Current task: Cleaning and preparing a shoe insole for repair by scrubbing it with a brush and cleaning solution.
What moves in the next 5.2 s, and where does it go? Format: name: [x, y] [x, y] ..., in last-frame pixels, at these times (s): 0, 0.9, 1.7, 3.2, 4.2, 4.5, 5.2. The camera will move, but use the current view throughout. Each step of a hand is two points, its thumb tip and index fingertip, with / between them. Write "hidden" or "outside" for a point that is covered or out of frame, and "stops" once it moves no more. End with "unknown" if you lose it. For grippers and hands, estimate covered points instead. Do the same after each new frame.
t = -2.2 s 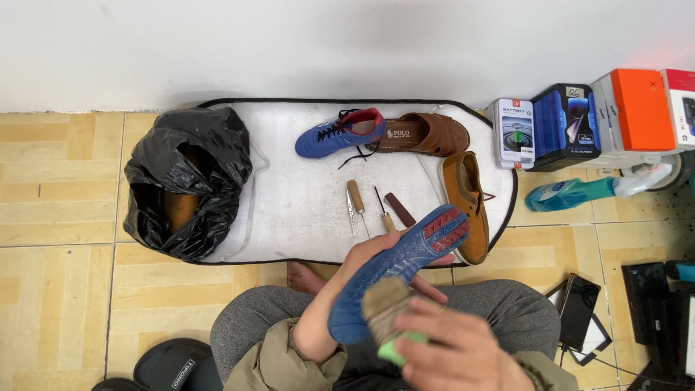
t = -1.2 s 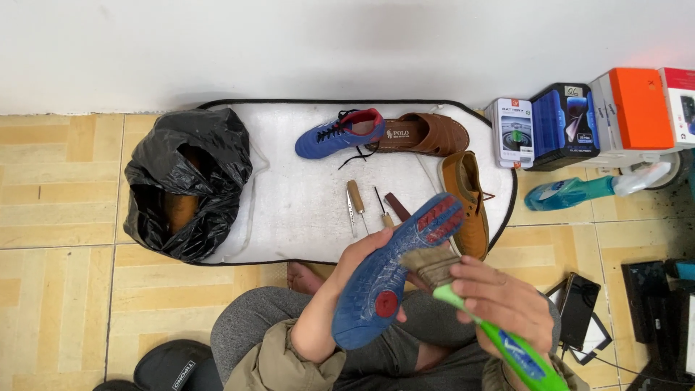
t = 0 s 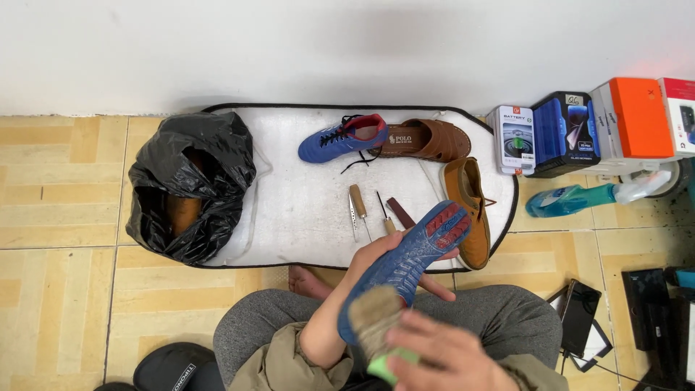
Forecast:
blue sports shoe: [400, 268] [404, 275] [387, 274] [393, 257] [384, 262] [384, 255] [364, 272]
green-handled paintbrush: [394, 368] [457, 325] [496, 266] [493, 238] [529, 276] [394, 364] [407, 340]
left hand: [401, 233]/[442, 230] [394, 236]/[435, 249] [395, 242]/[437, 246] [395, 228]/[419, 206] [386, 267]/[412, 220] [390, 293]/[402, 214] [380, 231]/[381, 246]
right hand: [393, 379]/[389, 360] [441, 333]/[446, 319] [471, 264]/[481, 252] [472, 239]/[487, 232] [494, 373]/[498, 363] [455, 309]/[460, 300] [392, 346]/[396, 343]

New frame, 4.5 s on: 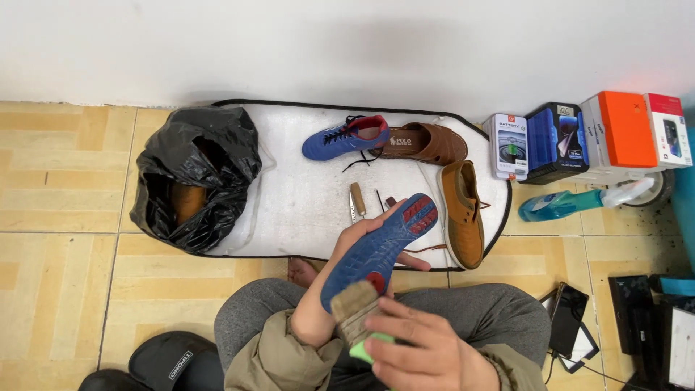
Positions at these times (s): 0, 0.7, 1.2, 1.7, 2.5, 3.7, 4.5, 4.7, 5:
blue sports shoe: [376, 252] [356, 268] [365, 256] [381, 257] [380, 252] [378, 243] [366, 247] [370, 251] [373, 255]
green-handled paintbrush: [382, 356] [394, 332] [392, 337] [461, 297] [400, 319] [425, 269] [382, 354] [377, 348] [382, 333]
left hand: [381, 288]/[394, 214] [372, 229]/[373, 243] [368, 231]/[395, 218] [402, 281]/[393, 229] [376, 238]/[401, 208] [365, 231]/[398, 200] [354, 229]/[386, 201] [360, 232]/[395, 206] [363, 233]/[400, 209]
right hand: [442, 304]/[447, 295] [380, 337]/[384, 334] [376, 337]/[381, 326] [426, 281]/[450, 273] [380, 313]/[397, 299] [402, 280]/[405, 262] [369, 359]/[375, 345] [376, 354]/[374, 342] [372, 348]/[374, 336]

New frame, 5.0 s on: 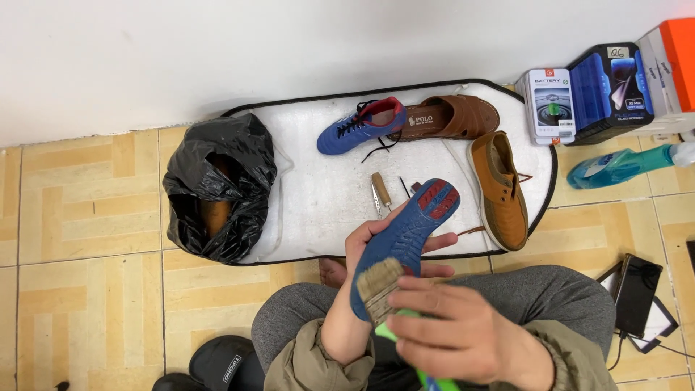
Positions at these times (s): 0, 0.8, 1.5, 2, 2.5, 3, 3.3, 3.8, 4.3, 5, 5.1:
blue sports shoe: [399, 245] [399, 246] [408, 253] [388, 237] [382, 239] [390, 245] [390, 246] [392, 246] [386, 247] stops
green-handled paintbrush: [408, 342] [397, 389] [448, 329] [476, 299] [437, 333] [444, 337] [450, 333] [441, 341] [433, 340] [467, 306] [404, 339]
left hand: [385, 223]/[425, 191] [381, 226]/[421, 189] [389, 238]/[436, 200] [366, 246]/[381, 183] [370, 265]/[374, 192] [370, 274]/[387, 203] [371, 273]/[386, 203] [377, 273]/[393, 201] [368, 271]/[385, 201] stops
right hand: [398, 361]/[400, 345] outside [426, 333]/[437, 319] [453, 289]/[464, 284] [418, 343]/[425, 326] [424, 347]/[432, 329] [430, 348]/[436, 330] [428, 355]/[433, 340] [420, 352]/[430, 342] [440, 307]/[453, 299] [397, 351]/[399, 345]

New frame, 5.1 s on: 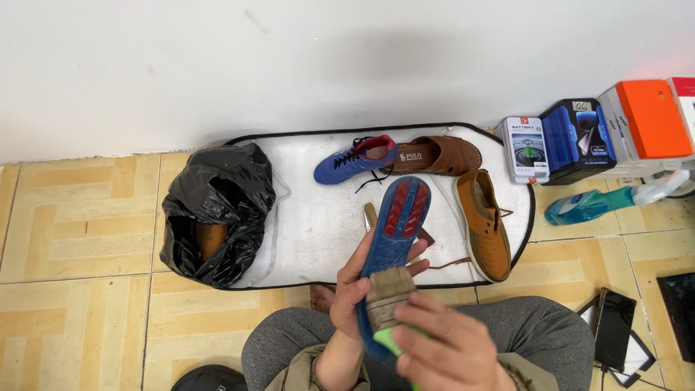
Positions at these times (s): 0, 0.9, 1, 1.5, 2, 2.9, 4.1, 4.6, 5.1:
blue sports shoe: [387, 267] [386, 272] [386, 272] [395, 272] [401, 278] [393, 279] [392, 278] [392, 283] [392, 288]
green-handled paintbrush: [404, 354] [400, 354] [431, 352] [471, 318] [459, 300] [411, 329] [415, 350] [453, 326] [434, 347]
left hand: [369, 287]/[383, 224] [365, 287]/[381, 222] [366, 289]/[381, 223] [374, 288]/[391, 223] [380, 290]/[402, 230] [372, 290]/[387, 227] [369, 279]/[390, 221] [371, 275]/[403, 228] [377, 284]/[406, 231]
right hand: [397, 366]/[399, 359] [388, 367]/[394, 358] [411, 369]/[419, 345] [449, 313]/[459, 300] [437, 292]/[446, 294] [400, 338]/[399, 327] [404, 364]/[406, 348] [438, 331]/[440, 319] [420, 352]/[427, 345]

